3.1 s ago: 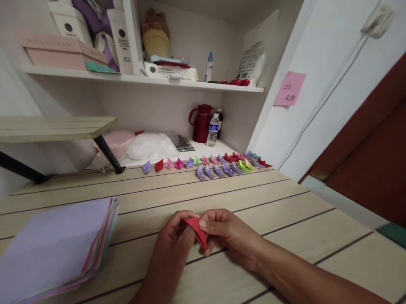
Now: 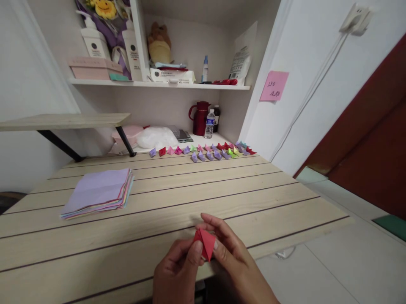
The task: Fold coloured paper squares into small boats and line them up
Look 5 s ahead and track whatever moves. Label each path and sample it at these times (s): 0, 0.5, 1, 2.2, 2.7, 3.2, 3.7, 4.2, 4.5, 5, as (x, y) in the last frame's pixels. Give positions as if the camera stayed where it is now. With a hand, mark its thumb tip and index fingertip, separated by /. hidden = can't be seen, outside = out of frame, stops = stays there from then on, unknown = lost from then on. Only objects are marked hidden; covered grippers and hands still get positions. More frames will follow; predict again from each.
red origami paper boat: (206, 242) (206, 244) (203, 244) (203, 234) (202, 234) (213, 235) (199, 227) (203, 235) stops
left hand: (204, 240)/(203, 246) (207, 245)/(208, 247) (201, 241)/(203, 243) (199, 237)/(204, 235) (195, 236)/(197, 234) (204, 234)/(203, 232) (199, 230)/(199, 230) (201, 229)/(209, 238) (201, 230)/(207, 238) (203, 228)/(209, 233)
right hand: (213, 239)/(206, 218) (206, 245)/(210, 250) (206, 242)/(209, 251) (210, 234)/(209, 239) (212, 239)/(210, 218) (218, 246)/(210, 229) (218, 236)/(210, 225) (213, 242)/(207, 222) (213, 238)/(206, 222) (211, 238)/(206, 223)

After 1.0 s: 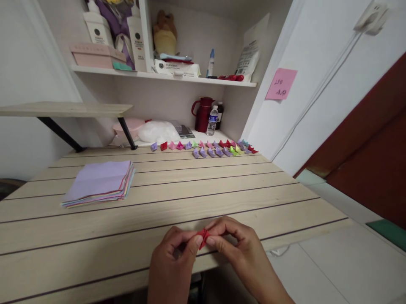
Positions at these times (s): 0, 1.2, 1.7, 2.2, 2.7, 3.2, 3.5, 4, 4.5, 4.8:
red origami paper boat: (204, 237) (204, 228) (203, 228) (214, 229) (200, 221) (204, 228) stops
left hand: (203, 234)/(203, 236) (201, 230)/(205, 228) (197, 229)/(198, 227) (206, 228)/(204, 226) (201, 224)/(200, 223) (203, 222)/(210, 232) (203, 223)/(208, 232) (205, 222)/(211, 227) (206, 223)/(214, 226) (206, 224)/(210, 234)
right hand: (207, 235)/(210, 244) (212, 228)/(210, 233) (214, 233)/(212, 212) (219, 240)/(211, 223) (219, 230)/(212, 220) (215, 236)/(209, 216) (214, 232)/(208, 217) (213, 232)/(208, 217) (213, 232)/(208, 216) (216, 237)/(205, 227)

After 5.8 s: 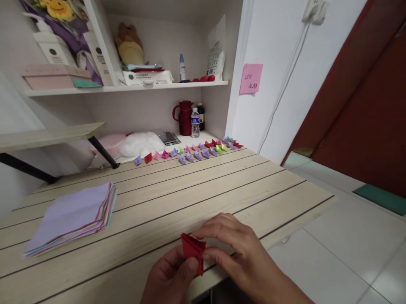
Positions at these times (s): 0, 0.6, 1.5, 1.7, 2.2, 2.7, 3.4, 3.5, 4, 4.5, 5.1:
red origami paper boat: (193, 251) (191, 253) (190, 232) (190, 231) (184, 234) (180, 232) (181, 222) (183, 224) (182, 232) (180, 244) (174, 240)
left hand: (199, 258)/(201, 255) (196, 258)/(197, 250) (169, 222)/(177, 219) (183, 226)/(191, 231) (181, 227)/(186, 233) (185, 232)/(187, 237) (173, 228)/(174, 221) (173, 229)/(169, 218) (178, 240)/(176, 221) (173, 250)/(175, 247) (168, 248)/(163, 241)
right hand: (202, 248)/(192, 242) (200, 243)/(194, 251) (191, 228)/(194, 230) (187, 228)/(191, 227) (180, 225)/(184, 228) (183, 229)/(182, 233) (179, 218)/(183, 222) (179, 219)/(183, 223) (177, 227)/(183, 229) (182, 245)/(180, 248) (183, 236)/(179, 243)

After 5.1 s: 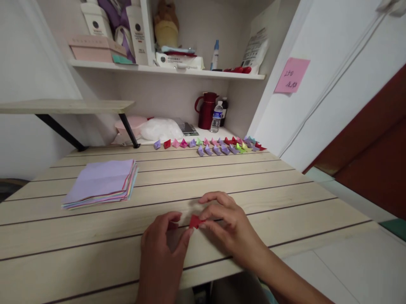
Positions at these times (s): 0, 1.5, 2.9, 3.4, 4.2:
red origami paper boat: (195, 222) (200, 219) (196, 232) (205, 231) (208, 232)
left hand: (188, 228)/(183, 221) (190, 229)/(183, 216) (194, 239)/(194, 233) (196, 235)/(204, 232) (197, 233)/(205, 232)
right hand: (204, 220)/(201, 225) (211, 220)/(202, 224) (202, 225)/(198, 231) (206, 234)/(198, 215) (219, 235)/(210, 230)

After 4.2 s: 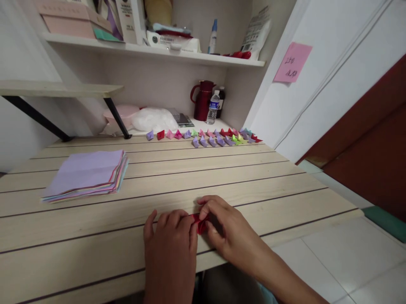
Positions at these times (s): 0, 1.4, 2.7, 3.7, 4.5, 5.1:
red origami paper boat: (200, 224) (203, 220) (196, 218) (210, 233) (207, 225) (203, 218)
left hand: (189, 225)/(197, 224) (190, 221)/(197, 220) (186, 222)/(193, 218) (192, 235)/(205, 231) (201, 225)/(207, 226) (198, 218)/(209, 221)
right hand: (212, 226)/(202, 222) (210, 222)/(204, 212) (197, 224)/(198, 202) (201, 235)/(205, 208) (205, 236)/(208, 223) (203, 222)/(210, 217)

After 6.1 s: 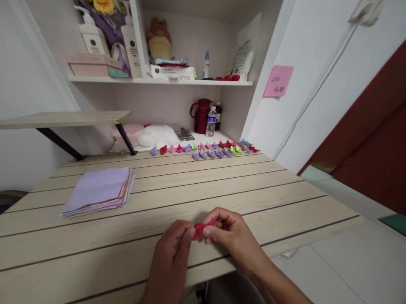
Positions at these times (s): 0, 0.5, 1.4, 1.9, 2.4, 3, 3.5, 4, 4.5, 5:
red origami paper boat: (200, 229) (198, 227) (199, 251) (203, 253) (204, 260) (203, 225) (203, 218) (203, 215) (201, 217) (201, 219)
left hand: (196, 229)/(203, 234) (198, 228)/(203, 235) (185, 253)/(193, 246) (192, 259)/(197, 250) (197, 286)/(199, 262) (189, 245)/(191, 222) (189, 226)/(194, 229) (191, 224)/(193, 226) (193, 220)/(194, 223) (192, 216)/(192, 222)
right hand: (201, 230)/(205, 228) (200, 224)/(202, 229) (208, 247)/(202, 251) (209, 254)/(206, 246) (214, 263)/(207, 259) (211, 228)/(211, 231) (216, 220)/(213, 216) (213, 216)/(206, 209) (207, 217)/(205, 214) (204, 214)/(206, 214)

